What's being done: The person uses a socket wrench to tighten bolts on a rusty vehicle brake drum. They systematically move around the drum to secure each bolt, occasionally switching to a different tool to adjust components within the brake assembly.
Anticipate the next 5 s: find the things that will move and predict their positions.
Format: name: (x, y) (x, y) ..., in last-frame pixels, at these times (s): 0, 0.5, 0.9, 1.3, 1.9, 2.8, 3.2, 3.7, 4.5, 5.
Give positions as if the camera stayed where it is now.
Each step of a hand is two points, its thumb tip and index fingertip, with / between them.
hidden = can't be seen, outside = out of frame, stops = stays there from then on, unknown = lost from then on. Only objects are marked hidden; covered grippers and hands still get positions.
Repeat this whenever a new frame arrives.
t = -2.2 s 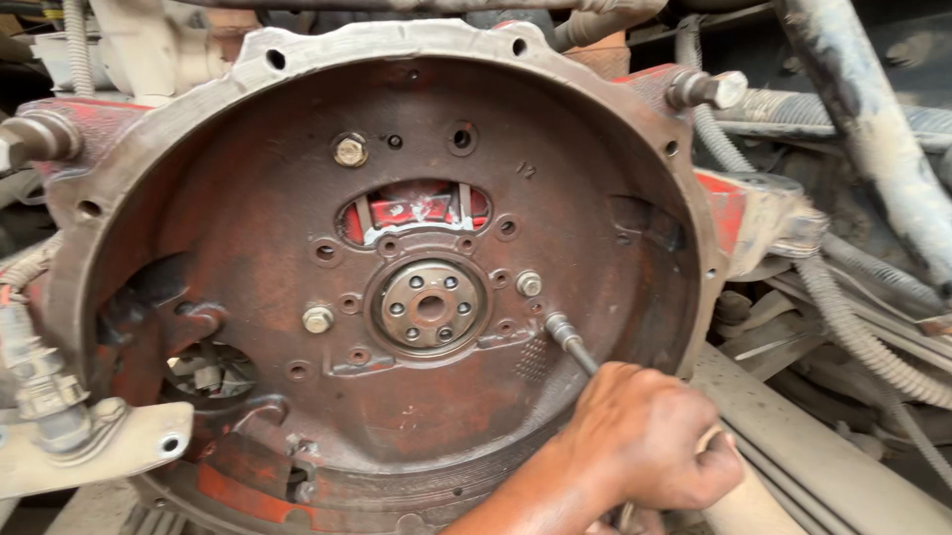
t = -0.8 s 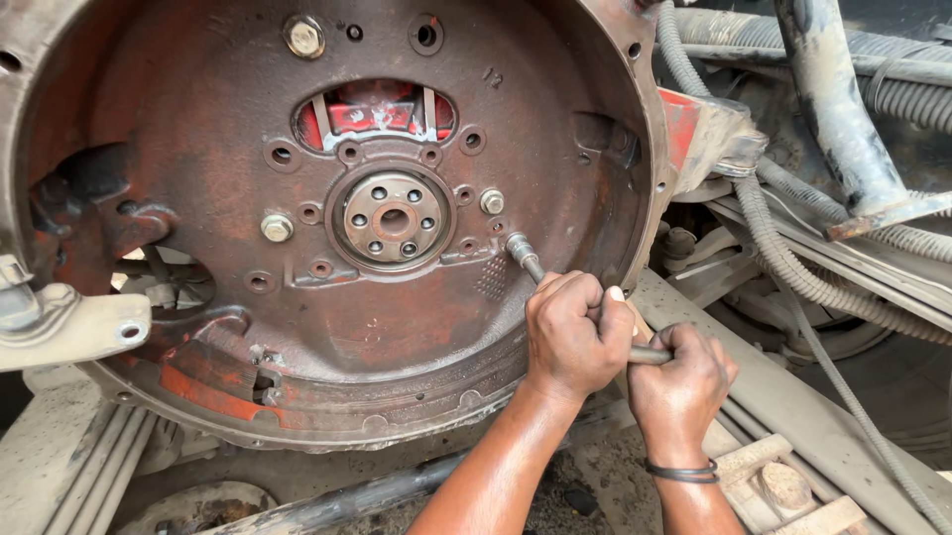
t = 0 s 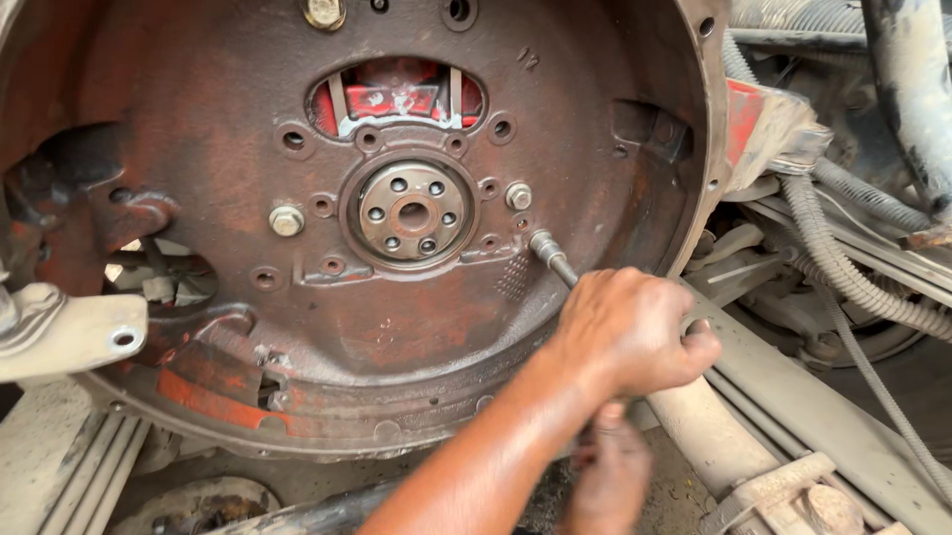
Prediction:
L-shaped socket wrench: (565, 273) (562, 267) (570, 266) (606, 316) (558, 358) (662, 289) (648, 344) (620, 329) (585, 359) (620, 326)
left hand: (698, 329)/(661, 334) (673, 350)/(653, 337) (632, 356)/(642, 353) (509, 356)/(496, 320) (434, 358)/(466, 347) (780, 144)/(762, 200) (507, 317)/(555, 318) (502, 394)/(550, 394) (461, 379)/(473, 379) (563, 245)/(587, 259)
right hand: (614, 407)/(583, 417) (570, 398)/(539, 385) (547, 392)/(517, 393) (511, 335)/(479, 360) (565, 389)/(585, 327) (615, 300)/(617, 287) (608, 310)/(622, 267) (594, 296)/(585, 266) (570, 299)/(577, 305) (607, 284)/(591, 288)

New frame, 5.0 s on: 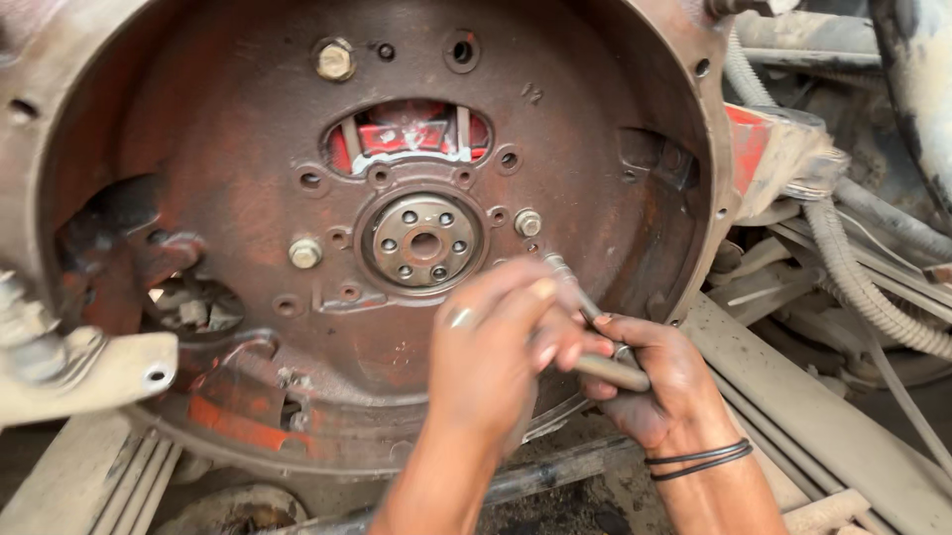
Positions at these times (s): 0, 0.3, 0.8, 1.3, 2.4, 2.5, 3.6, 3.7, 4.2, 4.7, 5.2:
L-shaped socket wrench: (613, 366) (664, 348) (613, 426) (594, 404) (661, 335) (587, 315) (277, 446) (257, 455) (320, 444) (306, 368) (286, 383)
left hand: (548, 288)/(573, 302) (743, 197)/(728, 240) (512, 417)/(545, 404) (489, 436)/(522, 417) (795, 187)/(770, 226) (787, 244)/(752, 283) (265, 418)/(305, 418) (231, 406)/(277, 412) (270, 314)/(327, 319) (286, 269)/(328, 276) (174, 339)/(274, 323)
right hand: (605, 318)/(587, 321) (645, 314)/(632, 317) (607, 344)/(587, 318) (575, 325)/(585, 298) (637, 305)/(631, 318) (655, 322)/(626, 315) outside/(346, 505) outside/(369, 502) (449, 450)/(454, 412) (382, 347)/(376, 269) (347, 377)/(425, 306)

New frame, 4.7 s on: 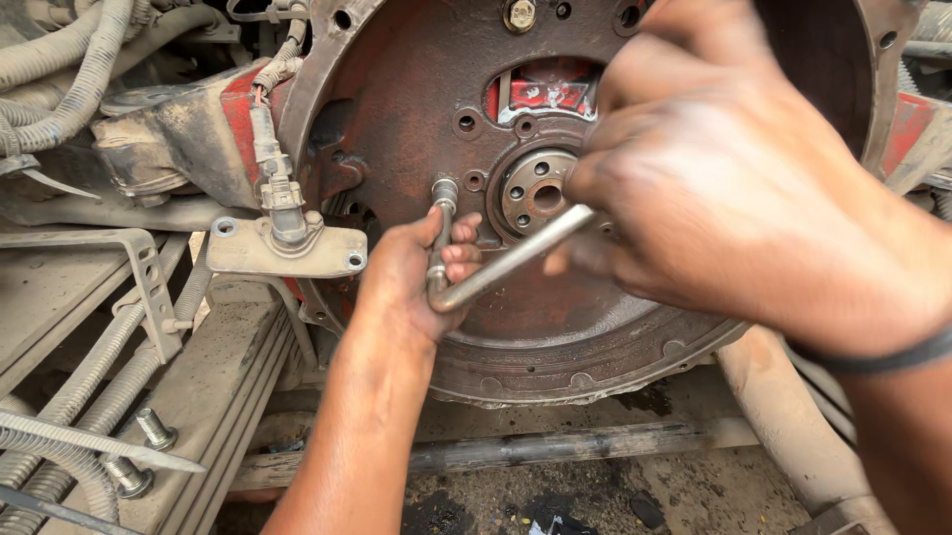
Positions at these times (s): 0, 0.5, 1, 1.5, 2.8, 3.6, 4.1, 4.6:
L-shaped socket wrench: (464, 290) (471, 289) (476, 327) (484, 353) (410, 356) (465, 343) (644, 32) outside
left hand: (433, 213)/(466, 223) (392, 241)/(452, 244) (445, 253)/(448, 298) (477, 276)/(470, 292) (414, 329)/(396, 295) (476, 297)/(458, 271) outside/(574, 11) outside
right hand: (569, 263)/(580, 194) (524, 290)/(600, 237) (528, 345)/(597, 346) (508, 389)/(559, 400) (528, 404)/(541, 395) (580, 391)/(601, 345) (863, 14)/outside outside

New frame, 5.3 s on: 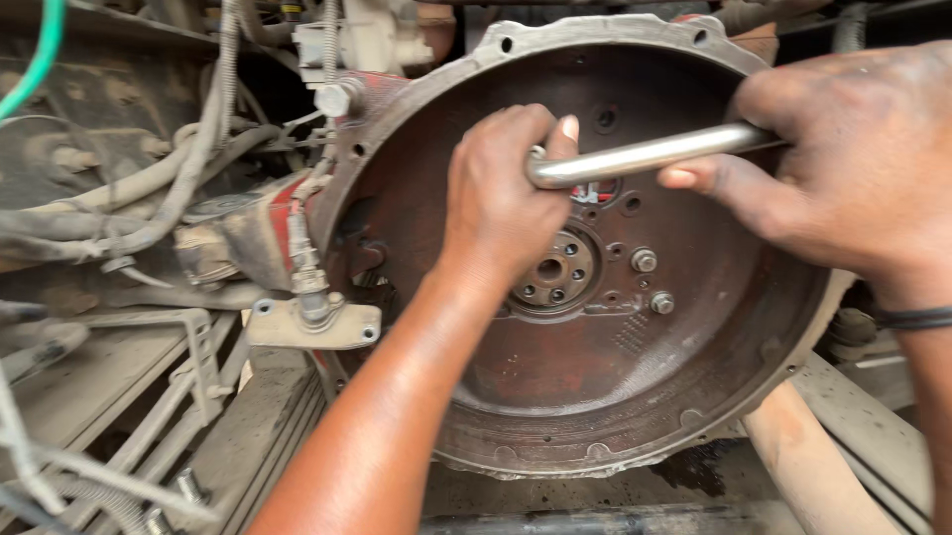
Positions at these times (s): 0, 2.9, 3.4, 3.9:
L-shaped socket wrench: (602, 163) hidden hidden (647, 143)
left hand: (576, 115)/(550, 154) (353, 444)/(345, 431) (365, 445)/(364, 435) (464, 460)/(421, 434)

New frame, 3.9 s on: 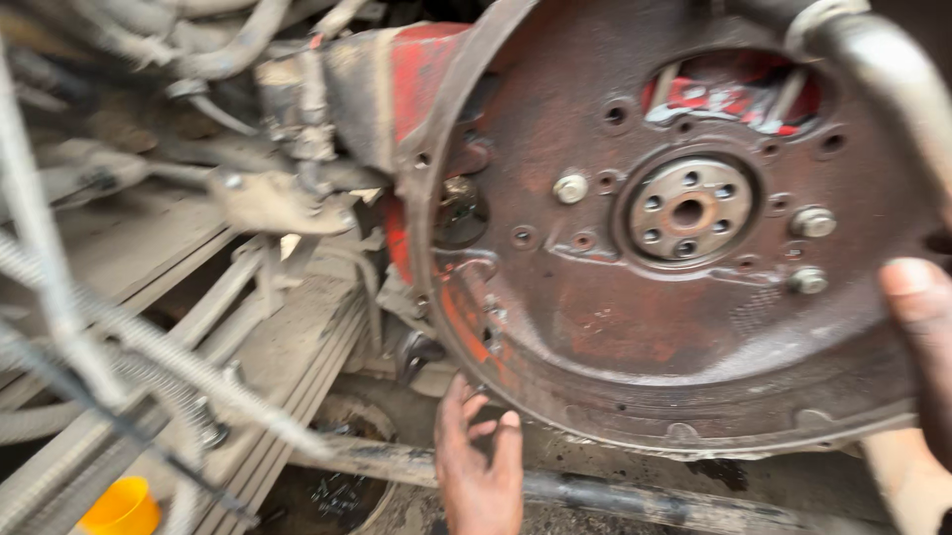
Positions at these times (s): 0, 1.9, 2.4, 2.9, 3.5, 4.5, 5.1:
L-shaped socket wrench: (878, 59) (792, 152) (835, 140) (843, 140) (847, 146) (844, 154) (923, 199)
left hand: (507, 421)/(459, 383) (437, 428)/(412, 394) unknown
right hand: (885, 278)/(894, 262) (882, 302)/(947, 268) (903, 300)/outside (915, 306)/outside (905, 301)/outside (901, 293)/outside (896, 276)/outside

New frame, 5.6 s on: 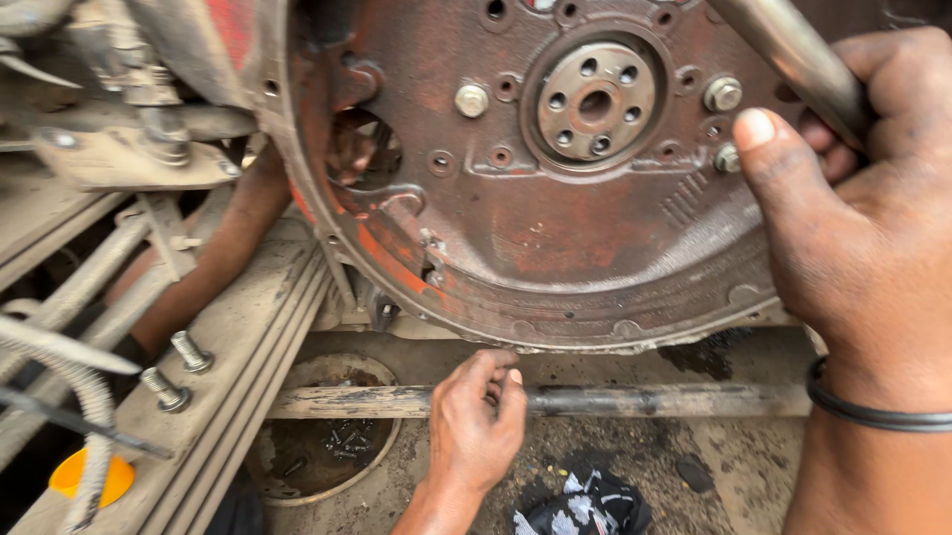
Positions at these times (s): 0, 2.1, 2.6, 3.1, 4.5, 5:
L-shaped socket wrench: (796, 59) hidden hidden hidden (595, 59) (595, 59)
silver flange bolt: (190, 352) (190, 352) (190, 352) hidden (586, 370) (788, 99)
left hand: (512, 373)/(511, 361) (371, 368)/(372, 353) (314, 375)/(290, 359) (205, 345)/(177, 338) (548, 351)/(561, 357) (540, 363)/(553, 380)

